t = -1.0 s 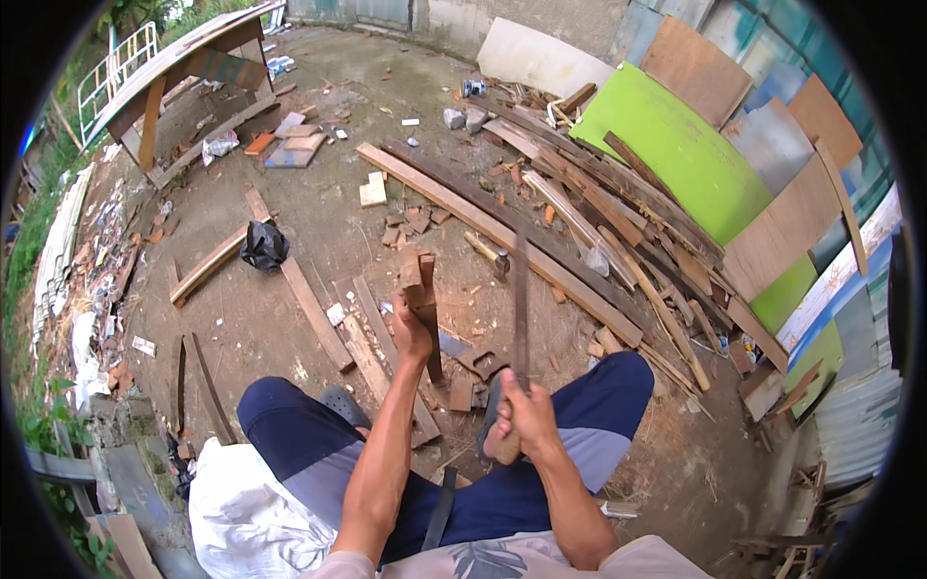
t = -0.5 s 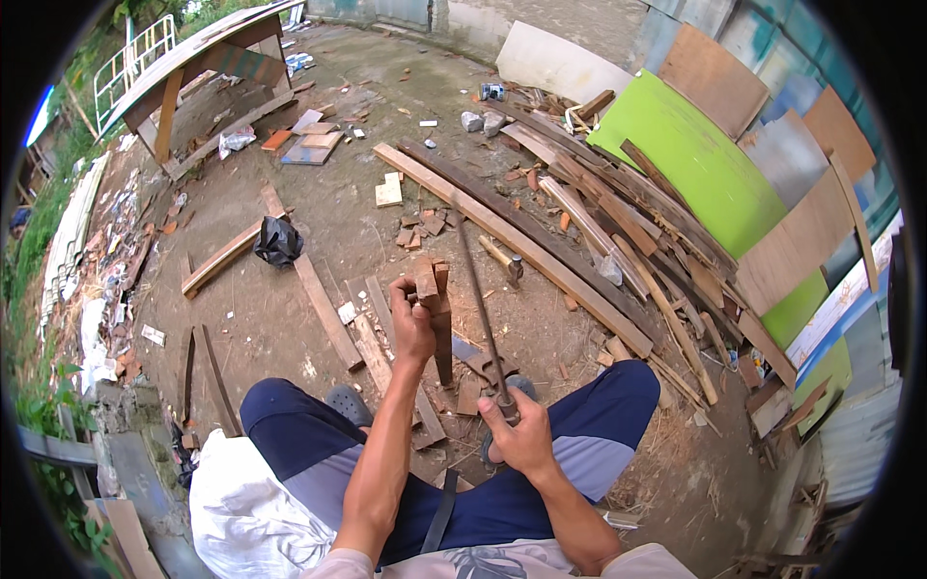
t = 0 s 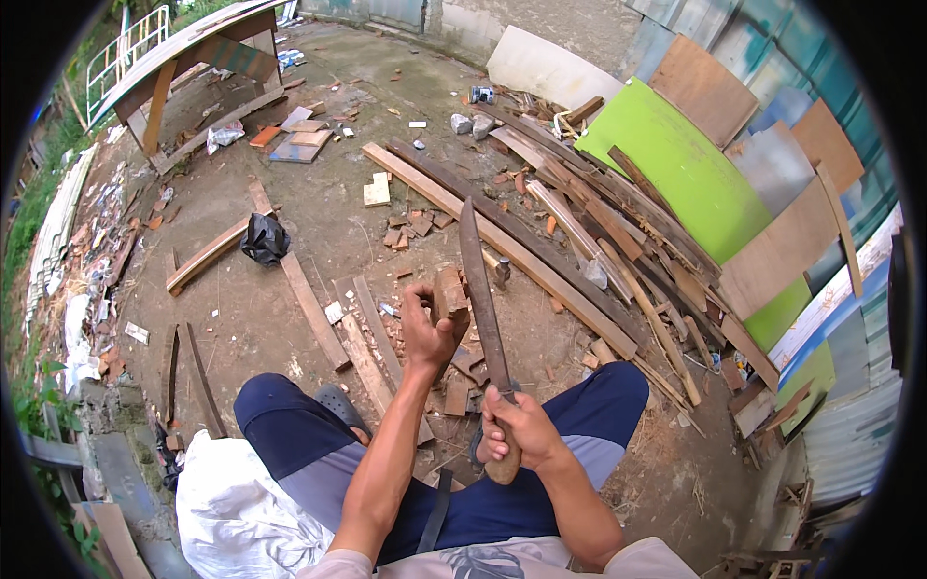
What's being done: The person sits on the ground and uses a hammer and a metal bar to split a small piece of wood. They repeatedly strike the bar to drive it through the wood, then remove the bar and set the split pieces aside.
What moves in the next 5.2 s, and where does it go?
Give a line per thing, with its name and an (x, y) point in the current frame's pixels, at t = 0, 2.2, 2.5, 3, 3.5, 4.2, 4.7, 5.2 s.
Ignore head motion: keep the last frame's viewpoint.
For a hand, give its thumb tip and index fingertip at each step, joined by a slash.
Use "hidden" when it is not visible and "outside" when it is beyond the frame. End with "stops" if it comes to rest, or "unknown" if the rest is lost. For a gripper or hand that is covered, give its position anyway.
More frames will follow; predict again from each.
machete with wooden handle: (488, 333) (509, 323) (492, 321) (509, 313) (496, 287) (485, 343) (511, 326) (451, 336)
wooden beam with notched ends: (453, 311) (444, 324) (446, 317) (445, 318) (444, 316) (436, 317) (431, 314) (427, 318)
left hand: (447, 322)/(430, 294) (440, 336)/(427, 299) (443, 328)/(428, 292) (439, 328)/(426, 293) (440, 326)/(425, 294) (428, 323)/(417, 289) (421, 323)/(413, 286) (412, 327)/(411, 293)
right hand: (489, 387)/(487, 415) (488, 385)/(492, 401) (475, 373)/(488, 394) (488, 372)/(495, 379) (471, 342)/(477, 356) (464, 378)/(469, 393) (494, 373)/(497, 388) (449, 408)/(458, 410)

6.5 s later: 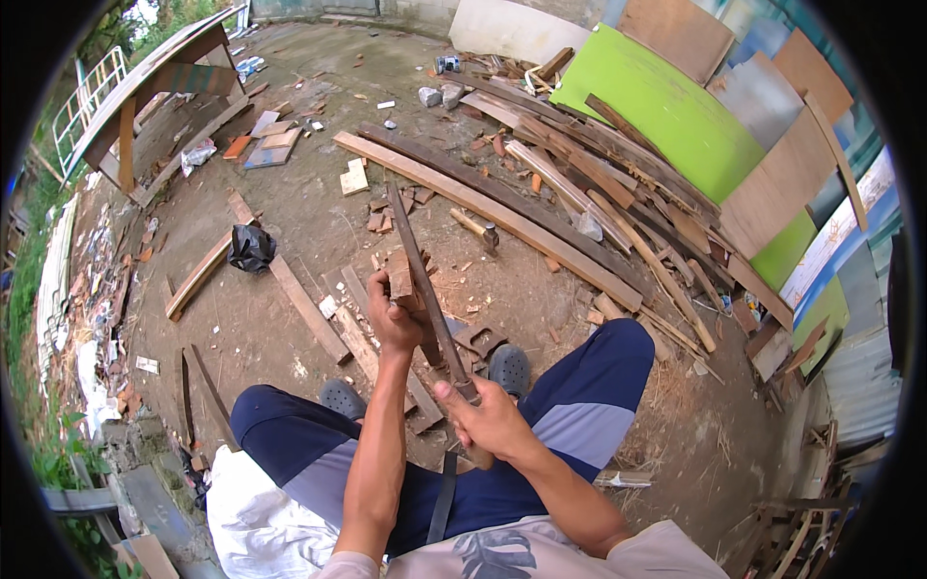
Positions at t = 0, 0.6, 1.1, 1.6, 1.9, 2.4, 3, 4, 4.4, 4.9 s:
machete with wooden handle: (437, 318) (460, 314) (461, 323) (472, 314) (429, 345) (426, 343) (453, 235) (557, 193) (515, 210) (498, 236)
wooden beam with notched ends: (411, 298) (415, 300) (406, 307) (394, 312) (393, 309) (376, 309) (391, 318) (335, 332) (339, 347) (340, 343)
left hand: (395, 312)/(398, 273) (400, 318)/(395, 277) (385, 321)/(383, 277) (360, 330)/(369, 279) (365, 328)/(372, 279) (347, 329)/(356, 278) (356, 333)/(384, 284) (249, 344)/(259, 315) (228, 398)/(254, 378) (222, 424)/(225, 376)
right hand: (436, 385)/(440, 397) (450, 384)/(456, 388) (477, 376)/(501, 372) (462, 362)/(482, 368) (435, 393)/(441, 402) (428, 404)/(440, 419) (411, 312)/(430, 293) (519, 226)/(533, 226) (499, 253)/(506, 246) (486, 274)/(498, 270)

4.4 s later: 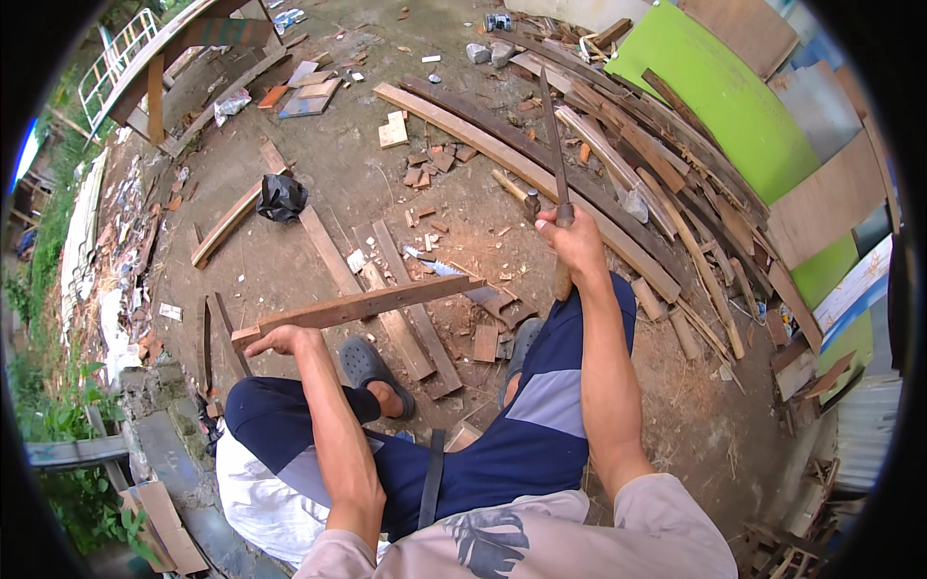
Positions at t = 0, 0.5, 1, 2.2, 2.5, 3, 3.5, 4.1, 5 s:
machete with wooden handle: (561, 181) (539, 206) (517, 212) (459, 200) (454, 219) (424, 224) (426, 171) (410, 240) (395, 331)
wooden beam with notched ends: (362, 305) (364, 301) (348, 318) (383, 269) (389, 288) (386, 283) (391, 227) (400, 279) (407, 311)
left hand: (243, 353)/(272, 332) (237, 378)/(244, 329) (232, 383)/(236, 349) (351, 309)/(373, 249) (367, 326)/(380, 264) (373, 312)/(375, 260) (363, 215)/(365, 199) (364, 270)/(380, 255) (375, 310)/(381, 289)
right hand: (539, 225)/(547, 217) (523, 245)/(535, 242) (521, 258)/(530, 246) (450, 268)/(457, 263) (439, 291)/(454, 283) (411, 302)/(420, 285) (406, 237)/(416, 232) (424, 329)/(438, 312) (430, 420)/(456, 393)

